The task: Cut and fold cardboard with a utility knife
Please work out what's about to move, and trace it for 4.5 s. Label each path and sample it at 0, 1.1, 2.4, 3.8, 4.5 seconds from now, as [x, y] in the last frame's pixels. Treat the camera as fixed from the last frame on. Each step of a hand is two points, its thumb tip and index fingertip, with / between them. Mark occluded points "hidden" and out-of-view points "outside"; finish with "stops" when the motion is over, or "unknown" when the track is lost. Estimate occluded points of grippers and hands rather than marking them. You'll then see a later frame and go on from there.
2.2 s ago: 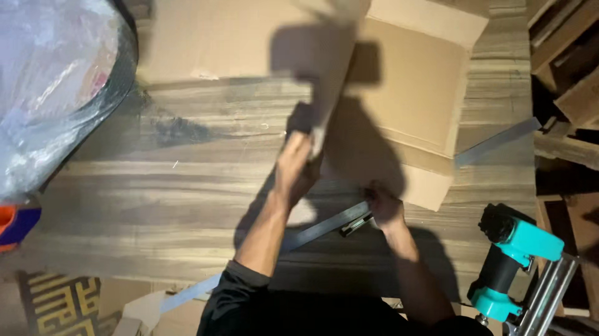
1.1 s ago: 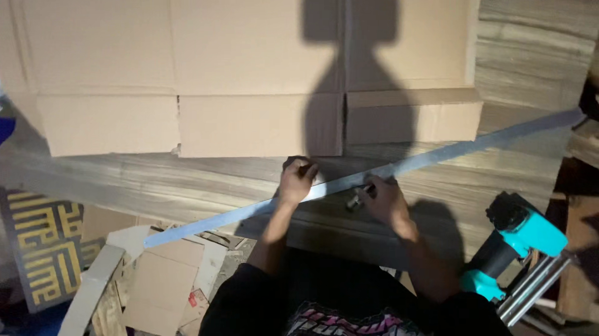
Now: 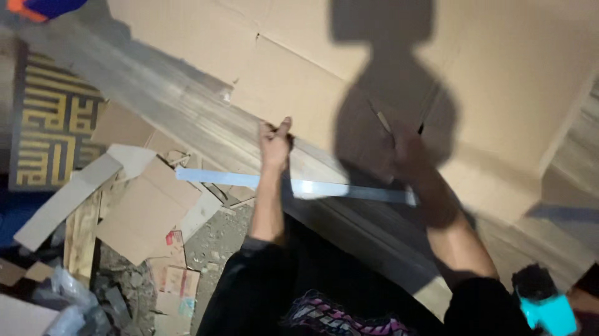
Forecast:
large flattened cardboard box: [365, 75] [318, 64] [297, 62] [300, 65] [295, 64]
utility knife: [385, 124] [228, 118] [235, 124] [232, 125] [238, 131]
left hand: [286, 120]/[277, 116] [197, 114]/[199, 112] [192, 115]/[195, 117] [198, 125]/[210, 134] [193, 123]/[202, 135]
right hand: [381, 132]/[386, 135] [234, 127]/[243, 123] [244, 129]/[245, 123] [240, 137]/[245, 130] [250, 143]/[250, 134]

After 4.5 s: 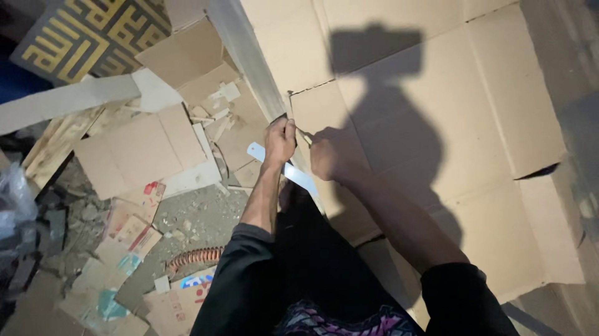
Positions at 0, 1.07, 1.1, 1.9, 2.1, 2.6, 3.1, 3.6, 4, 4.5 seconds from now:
large flattened cardboard box: [412, 121] [406, 121] [406, 122] [413, 135] [415, 136] [421, 142] [423, 145] [423, 147] [423, 149] [416, 148]
utility knife: [307, 139] [319, 174] [319, 175] [325, 187] [326, 191] [326, 182] [324, 185] [341, 223] [332, 198] [335, 219]
thin cardboard strip: hidden [289, 126] [288, 127] [294, 142] [292, 140] [290, 143] [293, 153] [295, 160] [302, 162] [298, 161]
left hand: [291, 119]/[289, 133] [287, 114]/[292, 125] [287, 114]/[292, 125] [308, 171]/[309, 179] [310, 171]/[308, 181] [311, 172]/[313, 182] [312, 176]/[313, 187] [315, 178]/[315, 189] [318, 177]/[320, 189] [301, 170]/[305, 176]
right hand: [311, 155]/[315, 147] [324, 189]/[328, 193] [324, 190]/[331, 194] [325, 195]/[335, 188] [324, 202]/[335, 200] [335, 198]/[338, 191] [334, 202]/[340, 199] [349, 226]/[349, 229] [339, 213]/[342, 211] [341, 232]/[346, 226]

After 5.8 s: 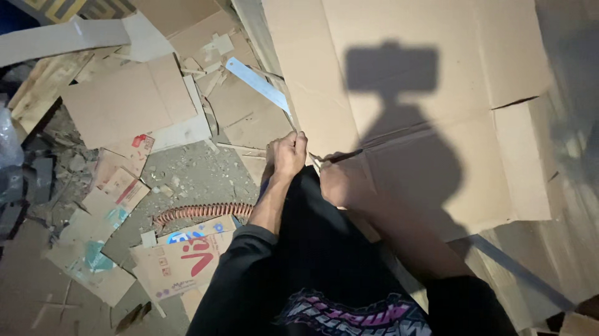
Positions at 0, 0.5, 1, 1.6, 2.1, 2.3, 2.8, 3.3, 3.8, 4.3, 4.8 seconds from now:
large flattened cardboard box: [407, 84] [407, 81] [397, 69] [391, 76] [410, 79] [404, 75] [425, 75] [434, 90] [424, 75] [416, 58] [417, 53]
utility knife: [317, 164] [320, 162] [334, 160] [375, 167] [430, 177] [416, 175] [436, 180] [424, 185] [399, 162] [392, 155] [396, 146]
thin cardboard strip: [293, 119] [295, 114] [242, 125] [255, 127] hidden hidden hidden hidden hidden hidden hidden
left hand: [302, 132]/[299, 148] [304, 136]/[304, 151] [244, 123]/[253, 127] [332, 152]/[328, 149] [332, 145]/[330, 134] [325, 147]/[323, 136] [358, 141]/[356, 131] [369, 135]/[368, 133] [351, 146]/[352, 143] [360, 142]/[361, 136] [379, 129]/[380, 127]
right hand: [328, 173]/[334, 175] [325, 177]/[332, 169] [333, 181]/[338, 173] [370, 184]/[376, 187] [424, 187]/[427, 191] [417, 188]/[411, 198] [437, 195]/[429, 199] [421, 192]/[417, 195] [392, 165]/[389, 178] [372, 167]/[377, 173] [384, 157]/[385, 159]

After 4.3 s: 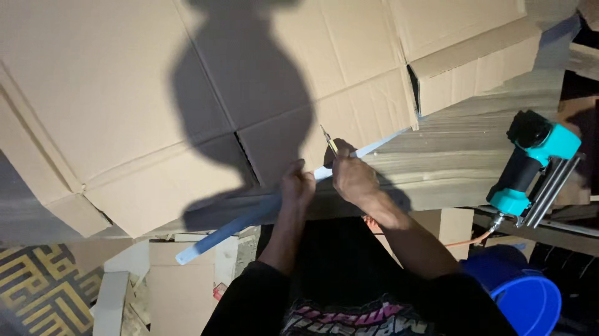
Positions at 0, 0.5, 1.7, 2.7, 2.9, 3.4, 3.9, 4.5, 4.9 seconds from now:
large flattened cardboard box: [243, 70] [239, 77] [258, 65] [254, 64] [254, 64] [253, 71] [256, 80] [260, 72] [257, 65]
utility knife: [331, 145] [325, 140] [307, 149] [304, 140] [301, 141] [301, 141] [310, 165] [327, 164] [308, 151]
left hand: [303, 160]/[298, 158] [300, 148]/[299, 142] [286, 148]/[274, 135] [286, 142]/[278, 142] [285, 141]/[275, 139] [286, 142]/[278, 139] [285, 143]/[279, 148] [295, 140]/[281, 140] [292, 140]/[281, 144]
right hand: [334, 173]/[342, 166] [330, 161]/[332, 154] [308, 161]/[315, 151] [307, 165]/[315, 165] [307, 167]/[312, 163] [309, 167]/[306, 147] [319, 195]/[322, 184] [322, 194]/[332, 188] [318, 171]/[323, 159]

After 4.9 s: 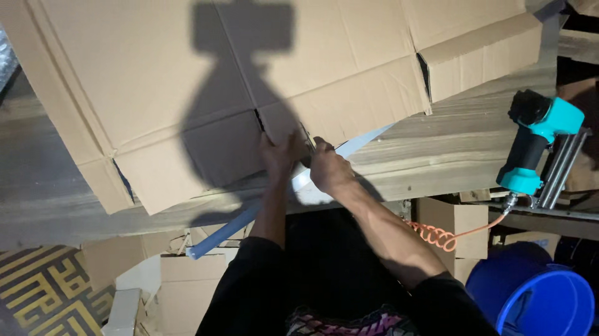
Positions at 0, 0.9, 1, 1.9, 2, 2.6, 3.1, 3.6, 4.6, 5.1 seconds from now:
large flattened cardboard box: [257, 61] [262, 58] [259, 53] [272, 52] [276, 55] [304, 42] [296, 49] [295, 42] [293, 37] [300, 36]
utility knife: [311, 143] [316, 170] [319, 170] [329, 185] stops
left hand: [294, 131]/[283, 136] [285, 114]/[263, 116] [286, 122]/[272, 120] [304, 140]/[262, 113] [322, 145]/[302, 102] [362, 132]/[346, 95] [346, 124]/[336, 107] [343, 109]/[338, 103] [333, 122]/[321, 104] [326, 114]/[320, 111]
right hand: [320, 159]/[325, 150] [325, 191]/[332, 192] [326, 198]/[333, 197] [315, 157]/[315, 151] [319, 159]/[319, 153] [353, 152]/[348, 147] [352, 138]/[361, 145] [345, 121]/[351, 131] [335, 126]/[327, 128] [341, 113]/[344, 104]

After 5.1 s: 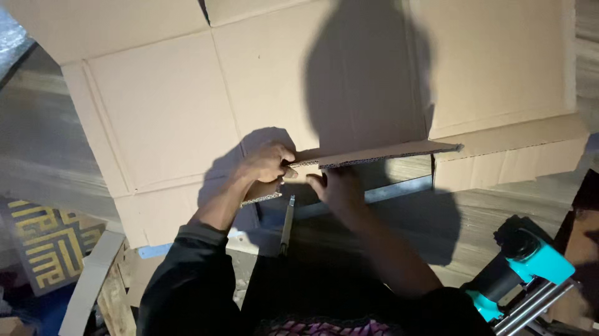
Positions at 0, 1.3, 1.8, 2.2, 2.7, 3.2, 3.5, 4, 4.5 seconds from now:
large flattened cardboard box: [295, 89] [288, 86] [284, 95] [289, 90] [284, 91] [284, 94] [286, 90] [278, 92] [274, 89]
left hand: [296, 174]/[294, 167] [253, 172]/[257, 164] [246, 193]/[247, 166] [269, 191]/[260, 170] [261, 187]/[257, 186] [259, 178]/[260, 179] [264, 186]/[264, 185] [251, 185]/[258, 185] [250, 191]/[251, 190]
right hand: [312, 178]/[320, 168] [268, 161]/[270, 156] [267, 170]/[268, 167] [288, 188]/[266, 156] [283, 199]/[267, 170] [262, 208]/[260, 176] [261, 206]/[260, 175] [256, 192]/[262, 175] [264, 183]/[267, 182]

